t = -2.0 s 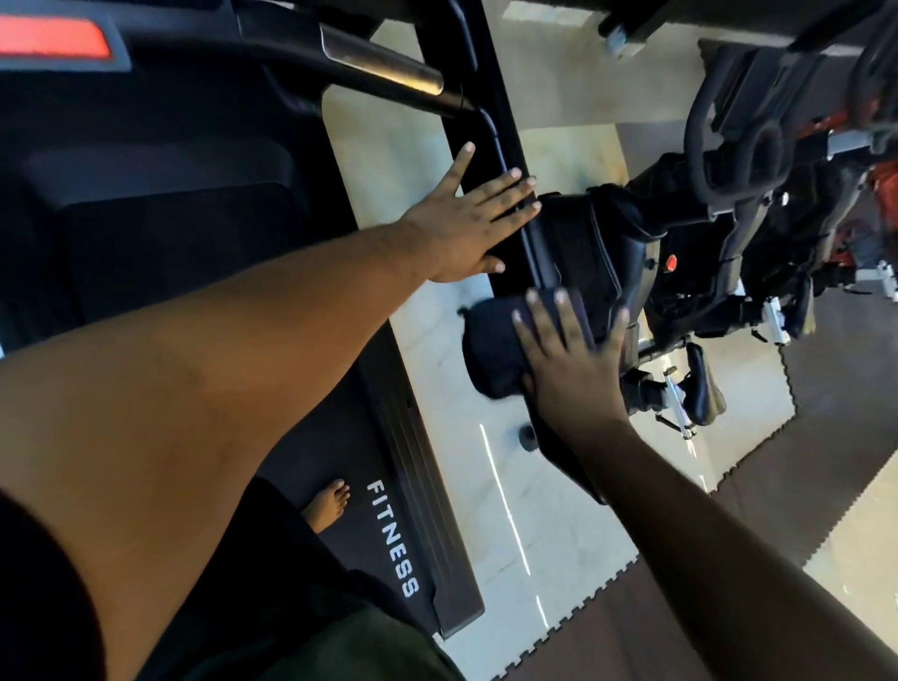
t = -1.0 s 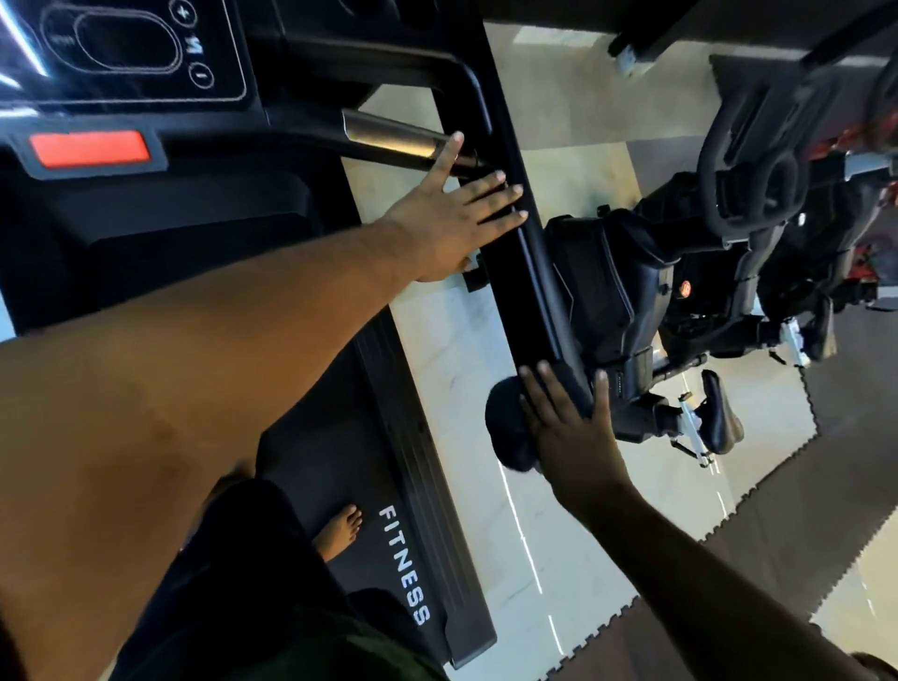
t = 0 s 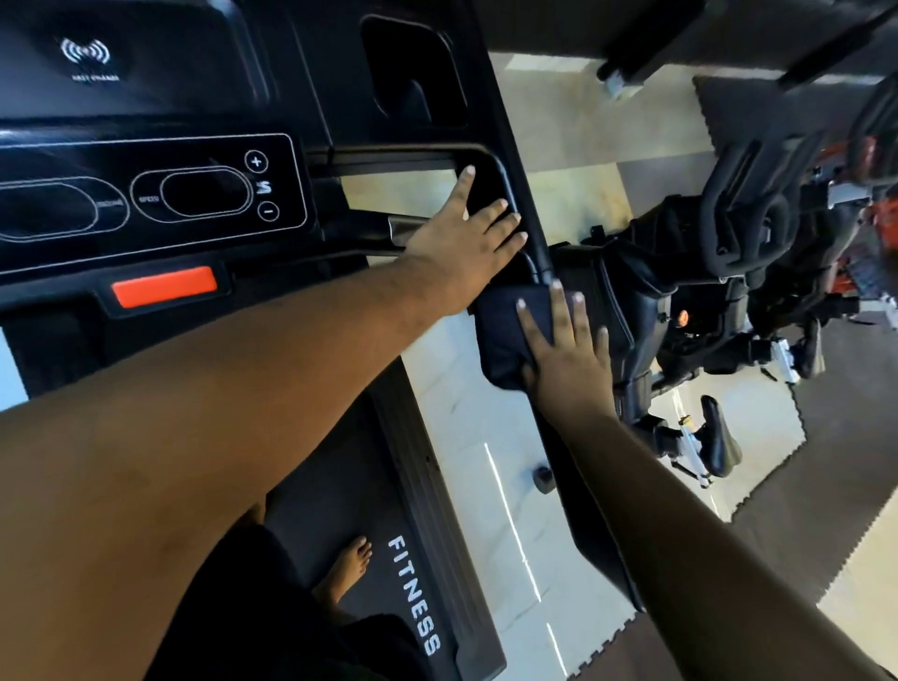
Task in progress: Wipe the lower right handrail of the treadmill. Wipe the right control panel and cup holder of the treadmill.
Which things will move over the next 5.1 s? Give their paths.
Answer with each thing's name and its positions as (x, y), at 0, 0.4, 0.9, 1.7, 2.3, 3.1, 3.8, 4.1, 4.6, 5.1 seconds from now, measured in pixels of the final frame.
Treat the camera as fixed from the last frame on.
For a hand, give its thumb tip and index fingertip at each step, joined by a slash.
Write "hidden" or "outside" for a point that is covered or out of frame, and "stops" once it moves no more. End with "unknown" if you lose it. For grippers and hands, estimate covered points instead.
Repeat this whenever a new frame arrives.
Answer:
dark blue-gray cleaning cloth: (522, 334) (529, 361) (524, 400) (578, 536) (595, 588) (539, 503) (446, 288) (404, 234) (383, 229) (395, 244)
left hand: (468, 286)/(522, 230) (470, 286)/(522, 230) (463, 287)/(526, 238) (511, 409)/(577, 377) (566, 570)/(582, 489) (539, 546)/(549, 507) (418, 264)/(378, 232) (361, 196)/(317, 129) (353, 269)/(317, 125) (336, 265)/(325, 109)
right hand: (528, 367)/(528, 302) (539, 387)/(539, 330) (534, 414)/(521, 362) (588, 572)/(593, 515) (618, 624)/(601, 578) (606, 496)/(576, 442) (453, 260)/(523, 240) (352, 248)/(366, 177) (345, 296)/(370, 216) (359, 266)/(375, 215)

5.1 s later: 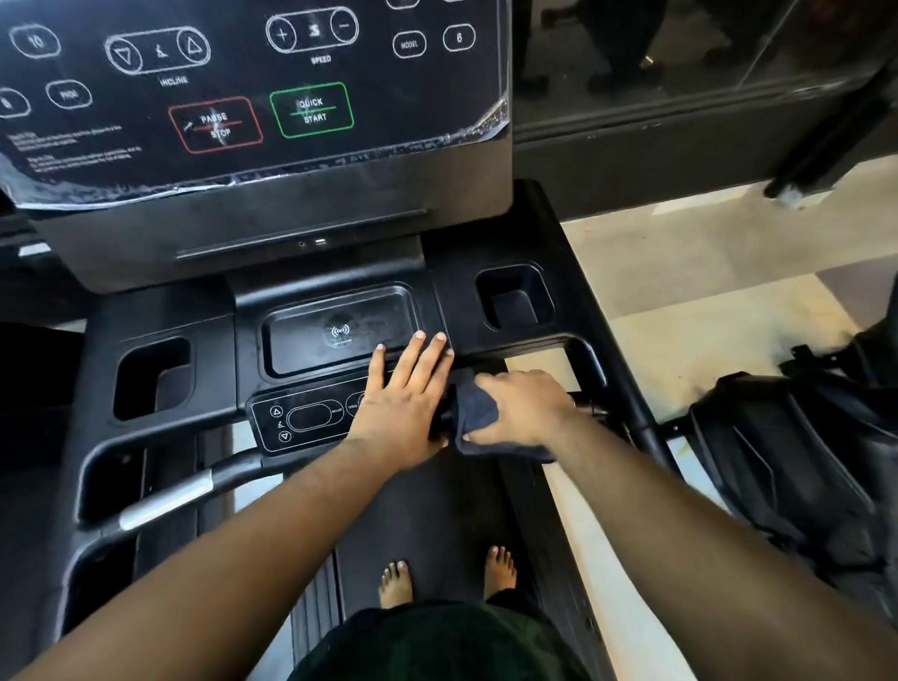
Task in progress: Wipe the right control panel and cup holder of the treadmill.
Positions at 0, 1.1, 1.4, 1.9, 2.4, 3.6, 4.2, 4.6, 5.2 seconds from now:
dark blue-gray cleaning cloth: (494, 417) (552, 401) (527, 409) (517, 384) (489, 314) (547, 280) (522, 325) (532, 319) (558, 305)
left hand: (451, 435)/(443, 345) (456, 431)/(445, 345) (529, 420)/(480, 367) (504, 339)/(501, 305) (443, 309)/(417, 265) (480, 331)/(445, 277) stops
right hand: (466, 435)/(482, 396) (531, 444)/(542, 393) (506, 426)/(507, 375) (541, 327)/(559, 313) (446, 336)/(452, 290) (524, 276)/(531, 249) (483, 346)/(516, 328) (514, 365)/(522, 326) (535, 302)/(554, 261)

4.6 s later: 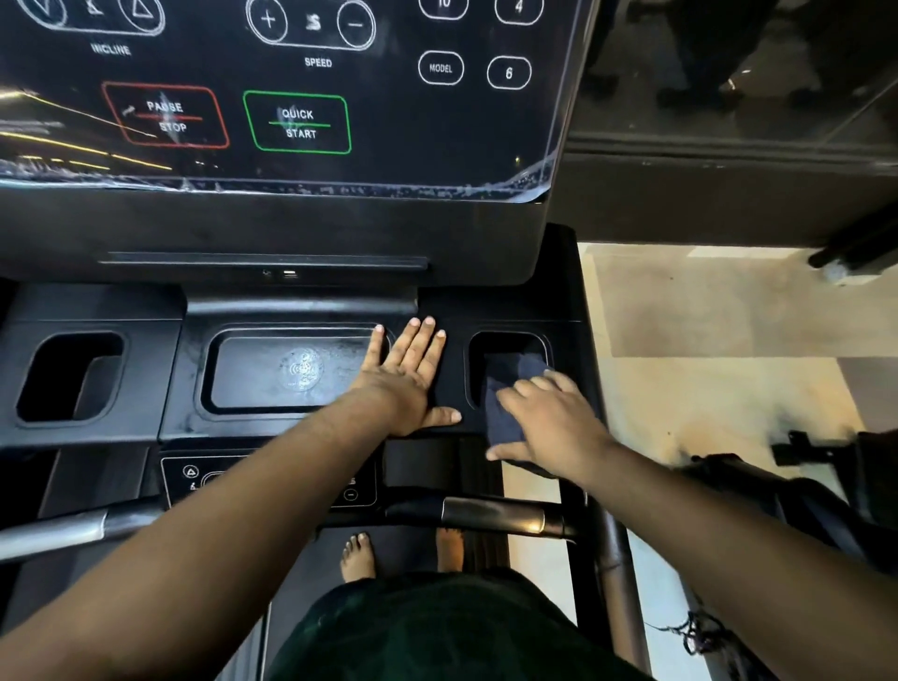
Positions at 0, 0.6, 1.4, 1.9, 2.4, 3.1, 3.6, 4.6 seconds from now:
dark blue-gray cleaning cloth: (522, 404) (557, 395) (518, 351) (520, 400) (488, 383) (512, 410) (527, 397) (531, 341)
right hand: (488, 456)/(510, 407) (530, 385)/(565, 340) (507, 390)/(501, 349) (489, 383)/(504, 397) (458, 388)/(456, 340) (467, 413)/(485, 387) (459, 429)/(489, 405) (497, 365)/(508, 321)

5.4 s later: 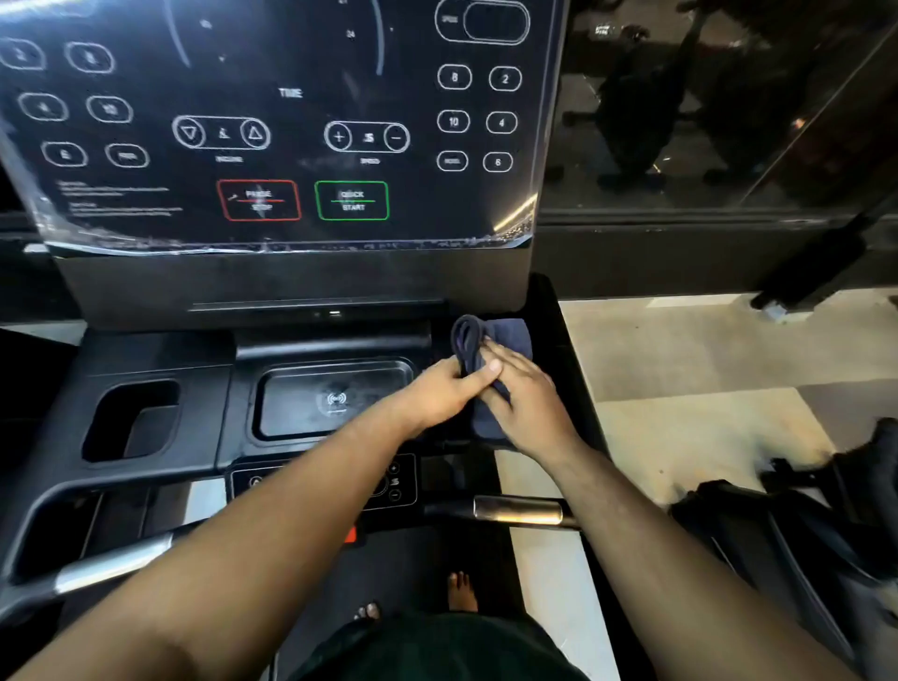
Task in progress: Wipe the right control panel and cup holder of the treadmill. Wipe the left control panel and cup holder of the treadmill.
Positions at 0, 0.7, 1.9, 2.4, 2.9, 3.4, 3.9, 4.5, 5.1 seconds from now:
dark blue-gray cleaning cloth: (492, 365) (408, 471) (159, 542) (146, 549) (121, 557) (134, 553) (140, 560) (187, 532) (129, 558)
left hand: (506, 359)/(498, 371) (372, 454)/(366, 441) (69, 586)/(57, 538) (49, 634)/(35, 551) (45, 630)/(14, 551) (38, 635)/(14, 551) (45, 634)/(23, 550) (45, 633)/(26, 550) (42, 636)/(16, 548)
right hand: (481, 386)/(481, 345) (417, 443)/(465, 389) (101, 597)/(132, 519) (103, 615)/(109, 533) (95, 612)/(90, 557) (91, 615)/(116, 545) (98, 608)/(135, 547) (162, 604)/(167, 532) (90, 608)/(94, 548)

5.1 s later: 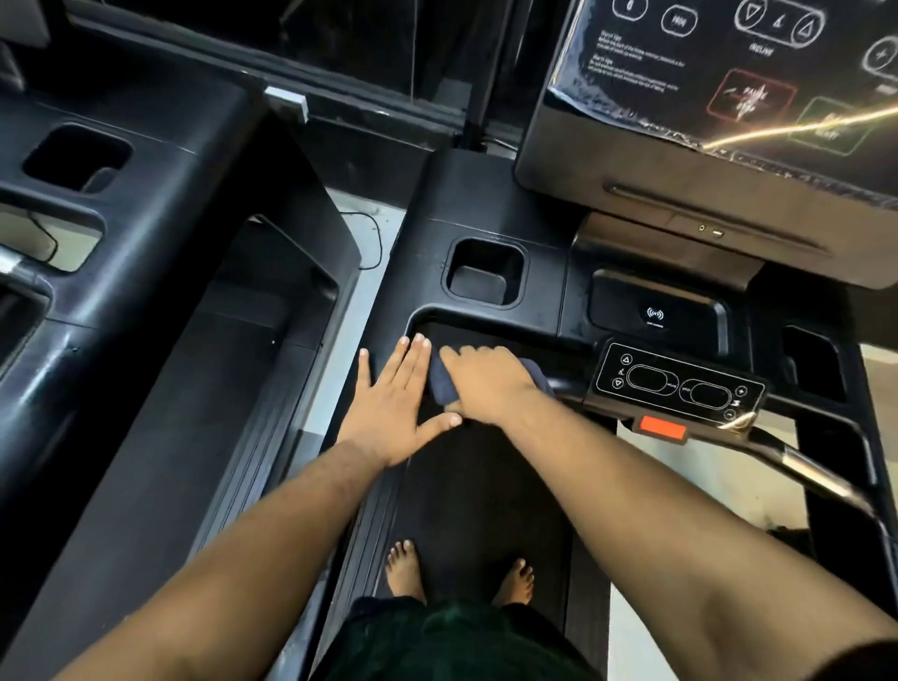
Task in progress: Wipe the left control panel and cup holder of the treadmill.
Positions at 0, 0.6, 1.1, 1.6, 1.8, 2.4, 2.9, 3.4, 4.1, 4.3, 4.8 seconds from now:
dark blue-gray cleaning cloth: (484, 382) (490, 381) (511, 376) (537, 381) (514, 388) (528, 305) (557, 273) (608, 279) (632, 295) (659, 305) (574, 284)
left hand: (457, 413)/(424, 342) (455, 411)/(423, 342) (455, 412)/(423, 344) (457, 412)/(424, 342) (454, 410)/(426, 344) (506, 274)/(516, 251) (500, 286)/(481, 252) (556, 299)/(541, 255) (581, 325)/(554, 281) (577, 324)/(542, 275) (506, 313)/(463, 267)
right hand: (452, 408)/(454, 364) (457, 419)/(466, 367) (490, 432)/(492, 373) (501, 417)/(515, 363) (483, 403)/(487, 357) (537, 274)/(545, 249) (509, 292)/(495, 256) (576, 297)/(559, 259) (609, 326)/(584, 289) (653, 347)/(619, 312) (549, 319)/(526, 275)

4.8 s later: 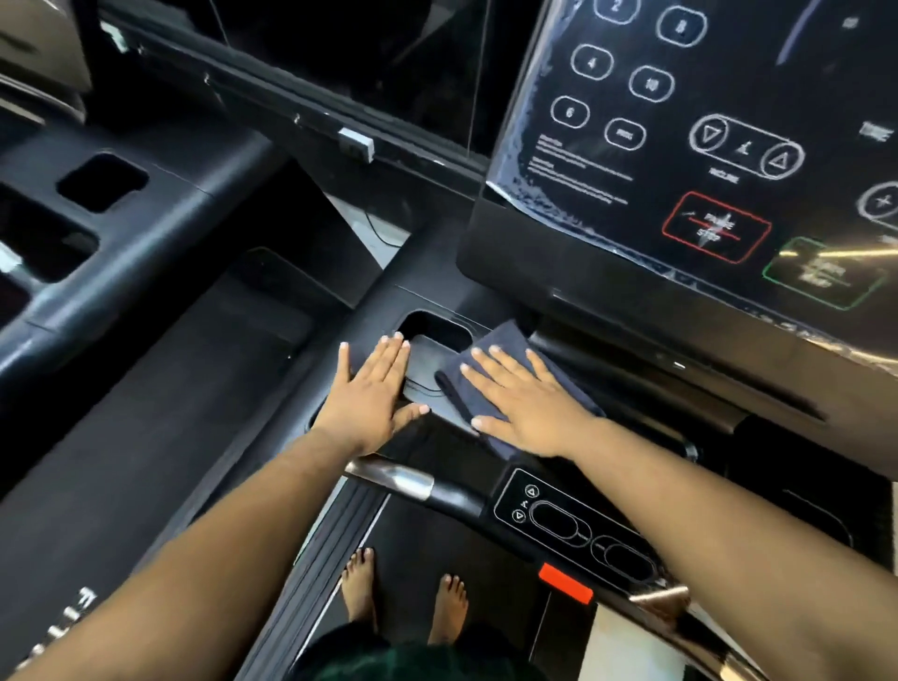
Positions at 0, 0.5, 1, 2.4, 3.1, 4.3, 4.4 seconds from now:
dark blue-gray cleaning cloth: (511, 386) (479, 345) (387, 324) (424, 383) (426, 311) (430, 376) (426, 378)
left hand: (425, 403)/(402, 342) (390, 388)/(356, 325) (358, 416)/(298, 335) (387, 422)/(362, 329) stops
right hand: (471, 420)/(465, 364) (433, 346)/(441, 296) (357, 346)/(354, 307) (384, 389)/(428, 388) (403, 356)/(383, 302) (382, 384)/(434, 374) (383, 380)/(421, 383)

